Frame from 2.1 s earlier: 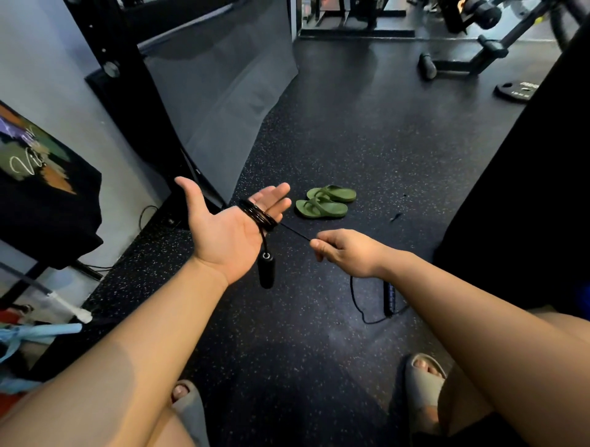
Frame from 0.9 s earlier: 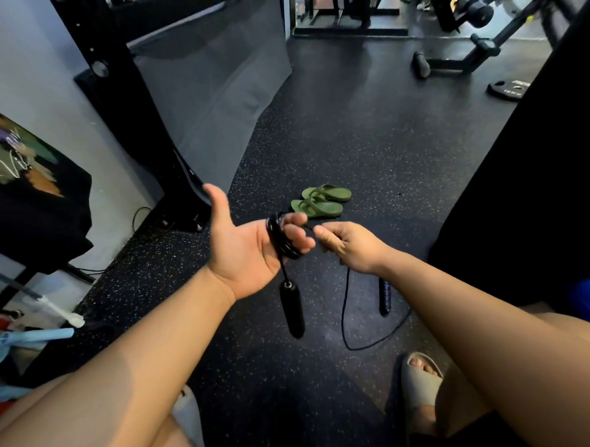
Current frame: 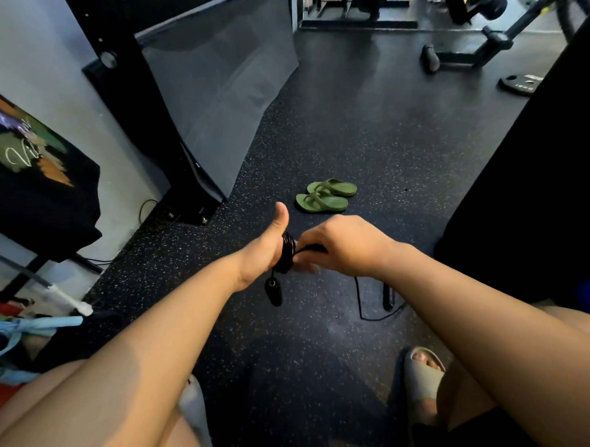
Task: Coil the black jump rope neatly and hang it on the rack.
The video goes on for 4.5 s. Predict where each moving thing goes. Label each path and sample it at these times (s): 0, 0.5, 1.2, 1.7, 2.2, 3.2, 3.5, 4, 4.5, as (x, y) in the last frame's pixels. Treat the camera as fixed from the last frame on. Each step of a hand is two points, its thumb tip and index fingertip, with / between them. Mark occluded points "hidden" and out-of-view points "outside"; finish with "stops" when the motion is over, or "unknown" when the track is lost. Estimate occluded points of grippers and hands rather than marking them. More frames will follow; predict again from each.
black jump rope: (286, 254) (286, 250) (267, 209) (278, 246) (286, 259) (282, 257) (283, 271) (250, 204) (272, 242)
left hand: (282, 205)/(319, 267) (250, 184)/(306, 266) (180, 176)/(292, 183) (271, 198)/(309, 252) (255, 188)/(314, 276) (264, 197)/(318, 271) (274, 198)/(307, 297) (163, 168)/(272, 178) (256, 188)/(307, 246)
right hand: (296, 258)/(302, 253) (313, 232)/(337, 237) (295, 267)/(300, 276) (304, 251)/(299, 250) (312, 227)/(317, 237) (294, 247)/(304, 246) (301, 242)/(311, 241) (310, 249)/(315, 261) (295, 246)/(299, 248)

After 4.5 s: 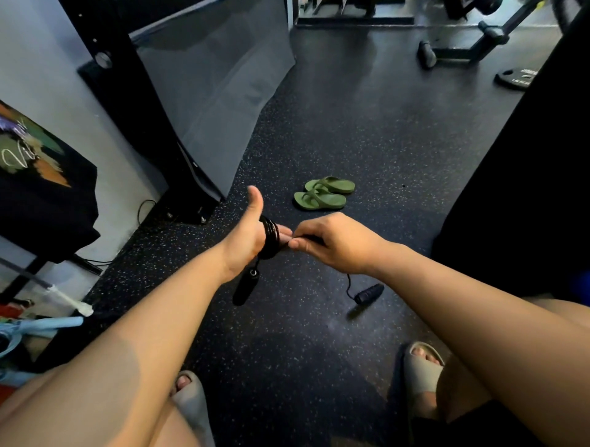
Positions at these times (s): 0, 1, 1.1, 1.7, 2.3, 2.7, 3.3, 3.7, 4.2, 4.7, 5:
black jump rope: (269, 239) (250, 194) (246, 197) (272, 279) (244, 204) (244, 205) (275, 268) (278, 251) (284, 240) (233, 251) (128, 288)
left hand: (252, 186)/(304, 243) (161, 165)/(272, 168) (176, 168)/(272, 175) (279, 201)/(294, 307) (148, 160)/(261, 179) (198, 169)/(282, 193) (277, 207)/(284, 298) (250, 187)/(268, 277) (252, 179)/(281, 261) (184, 180)/(238, 229) (113, 263)/(130, 257)
right hand: (292, 242)/(296, 245) (300, 250)/(306, 263) (294, 250)/(297, 262) (284, 263)/(312, 269) (294, 252)/(310, 267) (290, 253)/(285, 255) (296, 254)/(307, 252) (293, 243)/(296, 255) (286, 224)/(290, 238) (236, 232)/(243, 239) (145, 266)/(143, 269)

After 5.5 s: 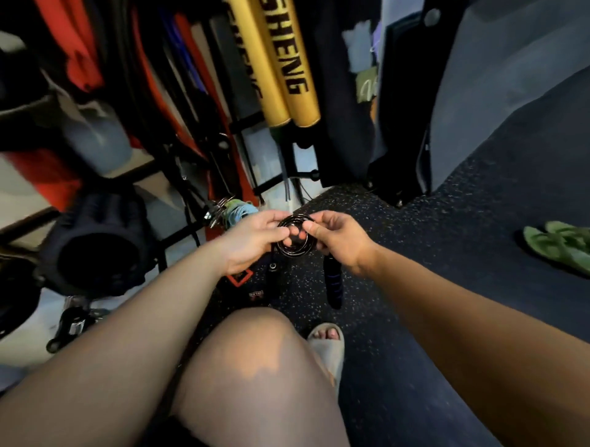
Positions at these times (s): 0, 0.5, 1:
black jump rope: (296, 238) (260, 234) (256, 223)
left hand: (284, 236)/(291, 222) (250, 235)/(248, 228) (246, 221)/(246, 214)
right hand: (303, 227)/(303, 229) (265, 228)/(264, 227) (264, 216)/(261, 213)

